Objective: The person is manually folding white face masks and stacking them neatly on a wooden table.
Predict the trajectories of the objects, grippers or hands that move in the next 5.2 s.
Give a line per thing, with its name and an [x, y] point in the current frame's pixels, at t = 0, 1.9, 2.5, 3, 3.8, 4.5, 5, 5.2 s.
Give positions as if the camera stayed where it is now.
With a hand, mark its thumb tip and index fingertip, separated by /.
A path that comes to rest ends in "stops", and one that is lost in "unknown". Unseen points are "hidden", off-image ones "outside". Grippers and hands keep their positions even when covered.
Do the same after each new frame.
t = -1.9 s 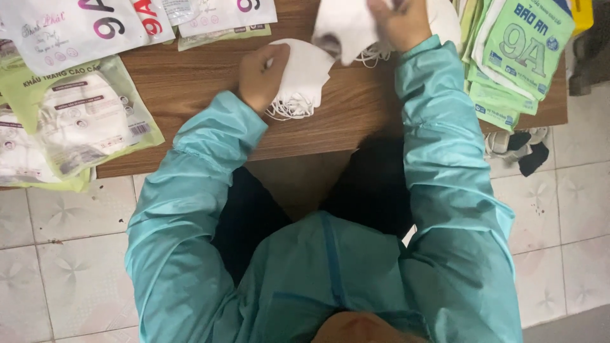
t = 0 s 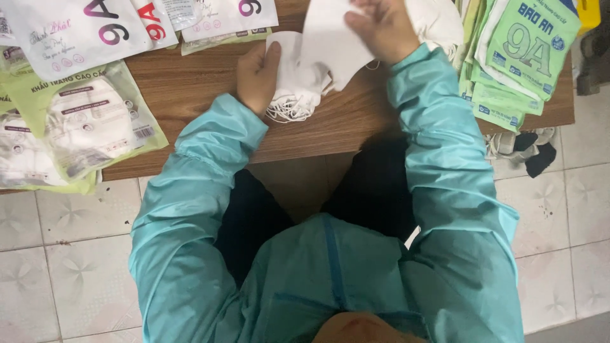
stack of white face masks: [292, 78] [299, 72] [301, 75] [304, 72] [296, 75] [302, 75] [305, 75] [308, 80]
white face mask: hidden hidden hidden [376, 13] [339, 30] [305, 63] [307, 65] [312, 71]
left hand: [276, 45]/[280, 64] [274, 42]/[282, 60] [277, 43]/[285, 60] [279, 42]/[285, 62] [278, 41]/[279, 64] [281, 48]/[290, 49] [281, 50]/[275, 24] [287, 55]/[296, 40]

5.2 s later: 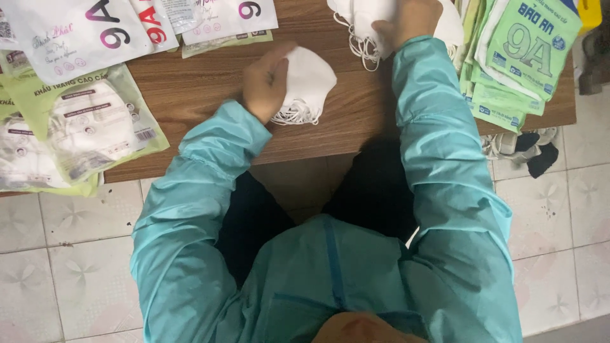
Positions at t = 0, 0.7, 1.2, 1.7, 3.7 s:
stack of white face masks: [305, 85] [304, 85] [300, 88] [298, 96] hidden
white face mask: hidden [376, 18] [339, 27] [284, 51] hidden
left hand: [283, 61]/[292, 46] [289, 70]/[294, 53] [290, 57]/[292, 79] [265, 40]/[244, 21] [307, 40]/[311, 39]
right hand: [376, 24]/[399, 0] [381, 22]/outside [354, 8]/outside [315, 32]/[317, 39] unknown

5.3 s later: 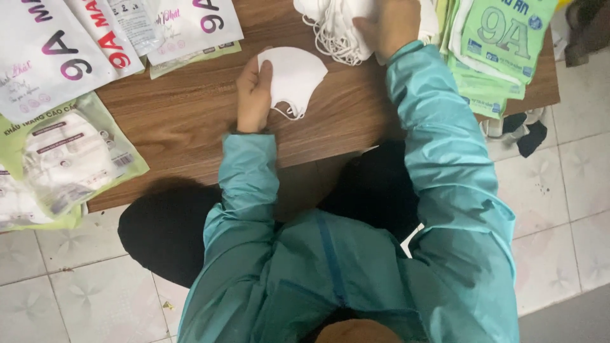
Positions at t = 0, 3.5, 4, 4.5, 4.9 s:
white face mask: hidden hidden hidden [317, 30] [304, 74]
left hand: [267, 62]/[271, 47] [273, 53]/[281, 45] [268, 50]/[276, 45] [271, 56]/[278, 51] [281, 57]/[287, 52]

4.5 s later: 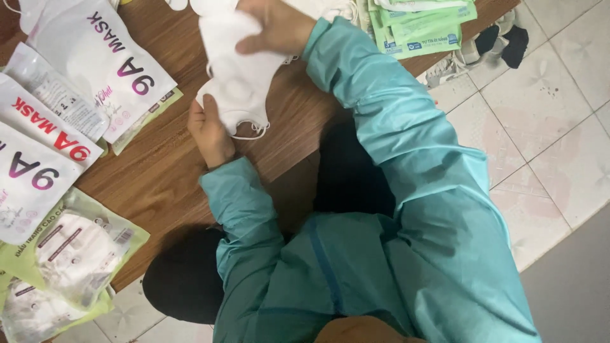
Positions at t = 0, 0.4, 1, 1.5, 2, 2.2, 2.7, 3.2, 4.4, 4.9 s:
small stack of white face masks: [234, 105] [244, 104] [244, 94] [242, 96] [242, 96] stops
white face mask: [238, 52] [247, 98] [244, 88] [242, 91] [242, 91] [242, 91] [242, 91] [242, 92] hidden hidden
left hand: [207, 96]/[213, 87] [215, 94]/[221, 86] [215, 98]/[209, 83] [227, 104]/[228, 94] [227, 104]/[227, 92] [226, 102]/[227, 92] [226, 103]/[227, 92] [227, 103]/[227, 92] [221, 93]/[224, 91] [211, 93]/[207, 82]
right hand: [238, 48]/[234, 22] [231, 95]/[236, 81] unknown

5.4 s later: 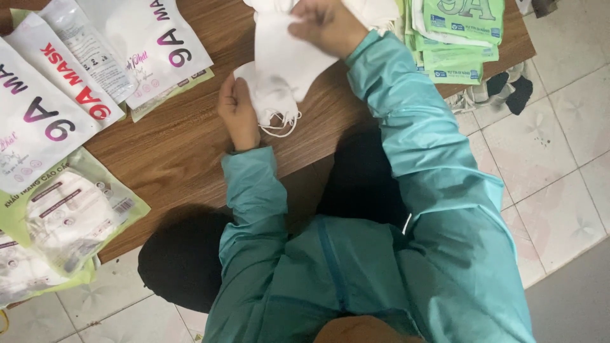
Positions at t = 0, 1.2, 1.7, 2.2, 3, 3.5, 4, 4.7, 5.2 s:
small stack of white face masks: [265, 98] [275, 95] stops
white face mask: [288, 52] [277, 89] stops
white face mask: hidden hidden hidden hidden [318, 29] [317, 30] [316, 30] [315, 30] [304, 48]
left hand: [240, 82]/[235, 72] [244, 80]/[250, 75] stops

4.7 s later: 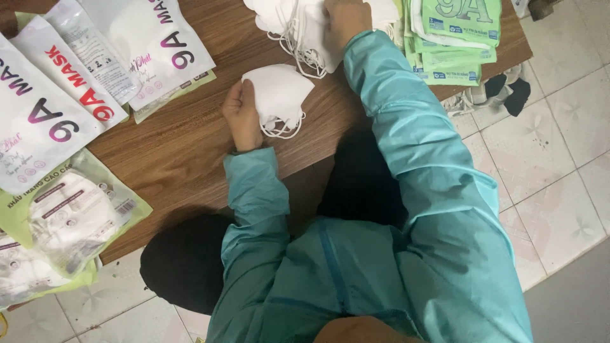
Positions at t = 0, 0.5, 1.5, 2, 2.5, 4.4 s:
white face mask: [315, 32] [304, 49] [280, 87] [280, 88] hidden hidden

